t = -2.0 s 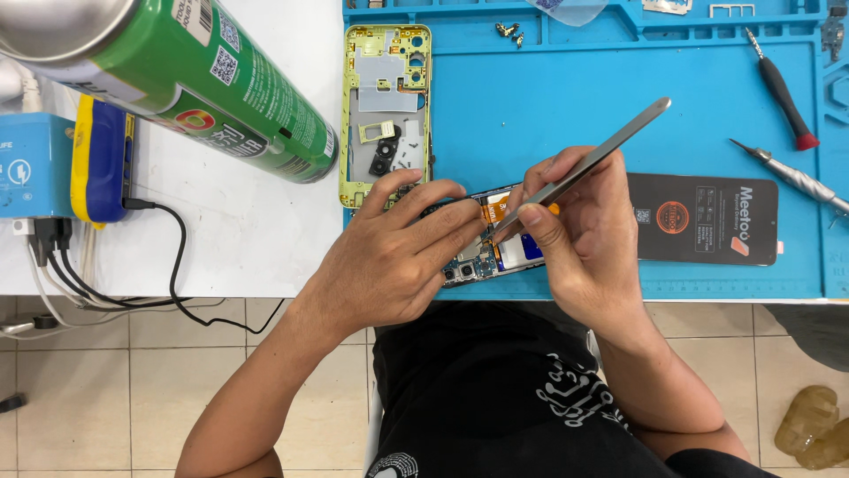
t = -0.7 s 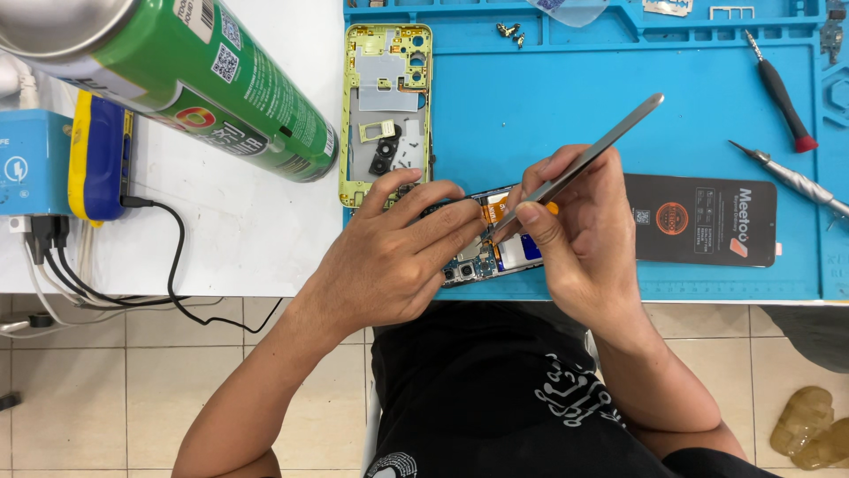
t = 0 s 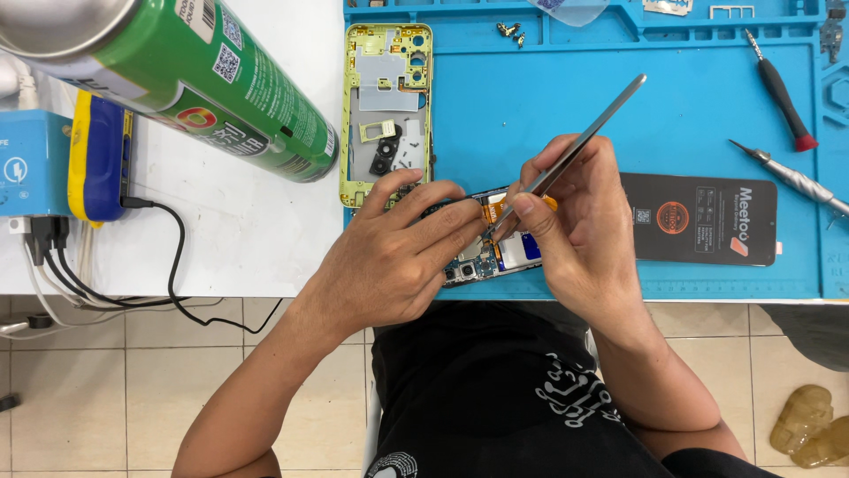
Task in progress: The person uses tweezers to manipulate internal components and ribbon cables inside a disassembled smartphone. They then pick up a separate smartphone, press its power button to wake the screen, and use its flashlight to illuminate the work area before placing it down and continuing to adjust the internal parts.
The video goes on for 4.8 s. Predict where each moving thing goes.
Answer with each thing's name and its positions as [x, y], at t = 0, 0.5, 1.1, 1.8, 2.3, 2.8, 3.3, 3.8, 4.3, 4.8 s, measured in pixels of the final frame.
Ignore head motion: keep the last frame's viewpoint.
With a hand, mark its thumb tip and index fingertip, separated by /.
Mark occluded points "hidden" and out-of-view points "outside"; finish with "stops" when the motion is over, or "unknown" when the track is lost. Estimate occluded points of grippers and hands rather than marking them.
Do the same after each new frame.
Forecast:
silver metal tweezers: [568, 154] [567, 154] [567, 155] [563, 156] [563, 157] [563, 157] [564, 157] [584, 161] [596, 129] [536, 337]
left hand: [443, 244]/[484, 215] [451, 238]/[485, 214] [459, 231]/[486, 213] [460, 229]/[487, 213] [460, 229]/[487, 213] [460, 229]/[487, 213] [458, 228]/[487, 213] [463, 230]/[484, 217] [457, 230]/[485, 221] [466, 253]/[485, 219]
right hand: [517, 193]/[542, 172] [516, 193]/[541, 169] [516, 193]/[541, 171] [515, 195]/[537, 174] [515, 195]/[538, 173] [515, 195]/[537, 174] [515, 196]/[538, 173] [530, 197]/[559, 175] [521, 305]/[503, 252] [546, 352]/[508, 325]

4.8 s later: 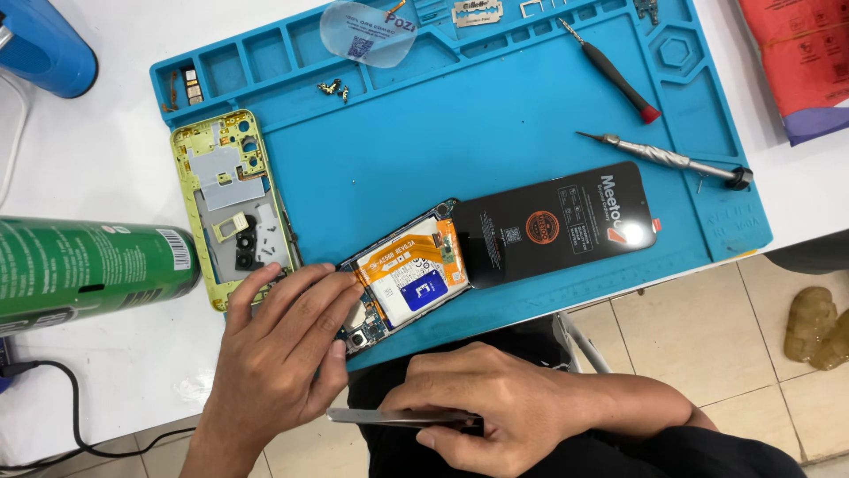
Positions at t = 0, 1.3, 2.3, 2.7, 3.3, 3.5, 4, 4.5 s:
silver metal tweezers: [409, 418] [397, 403] hidden hidden [443, 395] [445, 400] [554, 298] hidden
left hand: [337, 338]/[357, 290] [344, 336]/[362, 292] [343, 354]/[348, 304] [345, 343]/[357, 299] [349, 341]/[360, 297] [343, 338]/[359, 295] [344, 339]/[367, 291] [343, 344]/[365, 300]
right hand: [420, 434]/[379, 414] [428, 413]/[392, 392] [485, 377]/[459, 386] [468, 395]/[414, 392] [445, 400]/[404, 394] [449, 407]/[409, 398] [581, 315]/[537, 272] [585, 119]/[558, 93]

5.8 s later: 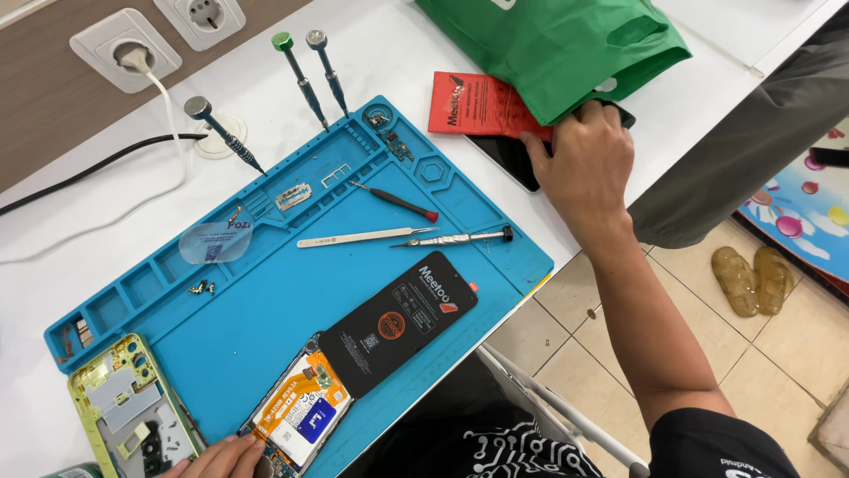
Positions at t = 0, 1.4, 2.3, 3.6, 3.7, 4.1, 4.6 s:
white smartphone: [584, 122] [501, 271] [402, 390] [447, 349] [444, 353] stops
left hand: [269, 472]/[261, 442] outside/[257, 452] [415, 458]/[389, 373] outside/[379, 432] outside/[377, 432] outside/[369, 419] outside/[368, 418]
right hand: [524, 135]/[567, 147] [558, 300]/[490, 232] [438, 475]/[395, 346] [492, 324]/[403, 364] [486, 333]/[398, 360] [487, 322]/[395, 365] [474, 331]/[396, 368]

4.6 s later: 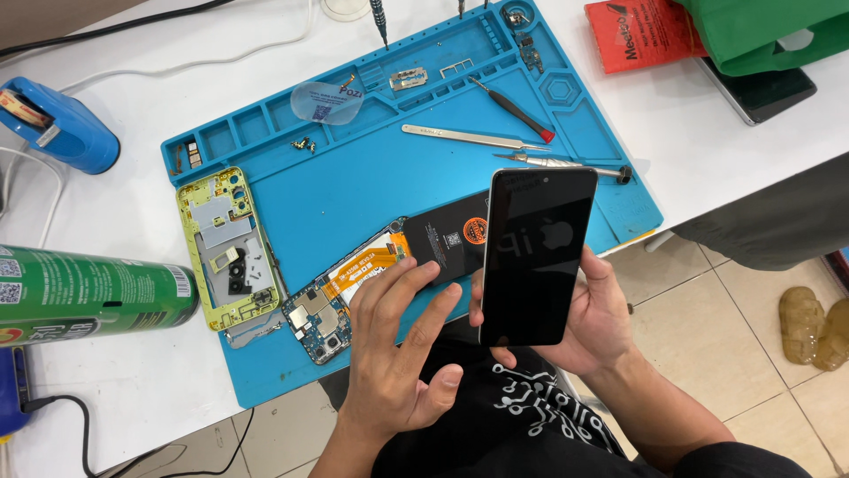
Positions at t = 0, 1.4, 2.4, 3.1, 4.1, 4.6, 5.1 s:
white smartphone: [536, 258] [610, 303] [555, 324] [542, 309] stops
black Meetoo replacement screen: [479, 230] [479, 230] [500, 225] [505, 224] [508, 231] stops
left hand: [456, 367]/[456, 292] [439, 270]/[435, 217] [481, 269]/[472, 191] [475, 257]/[475, 203] [478, 265]/[463, 199] [481, 268]/[463, 201] [481, 271]/[467, 205]
right hand: [581, 245]/[488, 260] [593, 364]/[596, 240] [527, 338]/[590, 277] [518, 327]/[590, 265] [519, 307]/[601, 284] [519, 312]/[607, 282] [513, 315]/[611, 283]

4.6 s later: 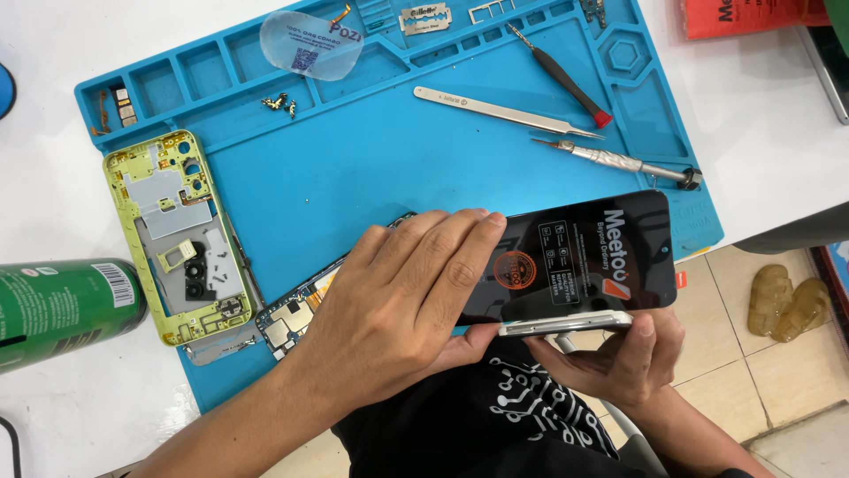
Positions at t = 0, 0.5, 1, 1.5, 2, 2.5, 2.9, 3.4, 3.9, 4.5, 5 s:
white smartphone: [566, 327] [567, 328] [569, 325] [588, 316] [575, 315] [680, 319] [657, 198] [629, 176] [607, 195] [614, 190] [619, 190]
black Meetoo replacement screen: [548, 262] [547, 265] [545, 261] [541, 260] [539, 258] [531, 259] [531, 268] [526, 262] stops
left hand: [504, 300]/[493, 218] [507, 309]/[497, 222] [502, 301]/[491, 217] [502, 303]/[491, 219] [507, 300]/[486, 217] [492, 293]/[486, 217] [489, 303]/[461, 276] [490, 294]/[445, 285] [488, 300]/[440, 282] stops
right hand: [528, 322]/[650, 317] [521, 323]/[655, 318] [527, 322]/[649, 315] [537, 323]/[677, 303] [533, 322]/[656, 307] [646, 392]/[699, 235] [695, 248]/[582, 161] [594, 187]/[534, 187] [630, 239]/[530, 183] [626, 232]/[539, 178] [612, 231]/[537, 178]

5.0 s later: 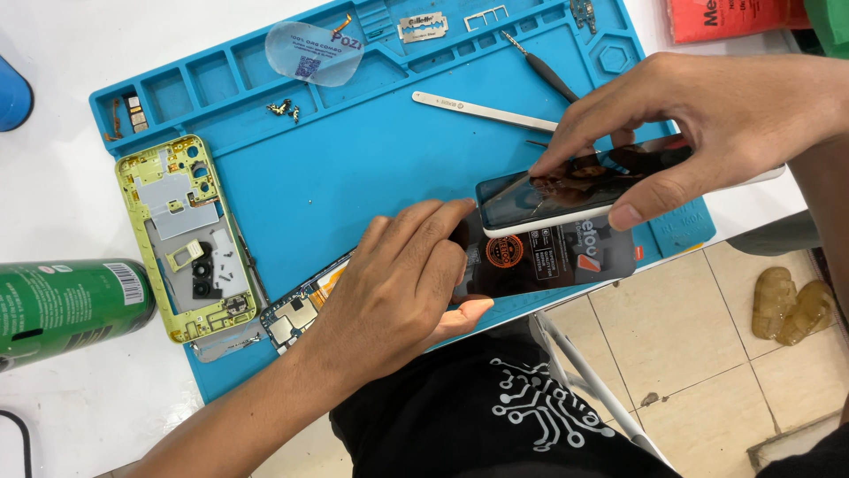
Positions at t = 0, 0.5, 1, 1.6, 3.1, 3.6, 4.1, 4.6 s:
white smartphone: [617, 183] [616, 183] [616, 184] [617, 185] [728, 205] [745, 267] [714, 278] [707, 274]
black Meetoo replacement screen: [525, 251] [524, 250] [525, 250] [524, 251] [509, 223] [525, 229] [513, 224] [500, 219]
left hand: [497, 290]/[442, 276] [498, 291]/[440, 280] [495, 292]/[441, 276] [495, 293]/[443, 274] [486, 281]/[448, 258] [568, 190]/[575, 226] [574, 181]/[589, 219] [585, 213]/[604, 221]
right hand: [610, 222]/[537, 175] [610, 222]/[539, 172] [611, 225]/[539, 177] [611, 223]/[540, 175] [751, 240]/[691, 136] [792, 276]/[717, 220] [706, 303]/[733, 221] [696, 298]/[726, 218]

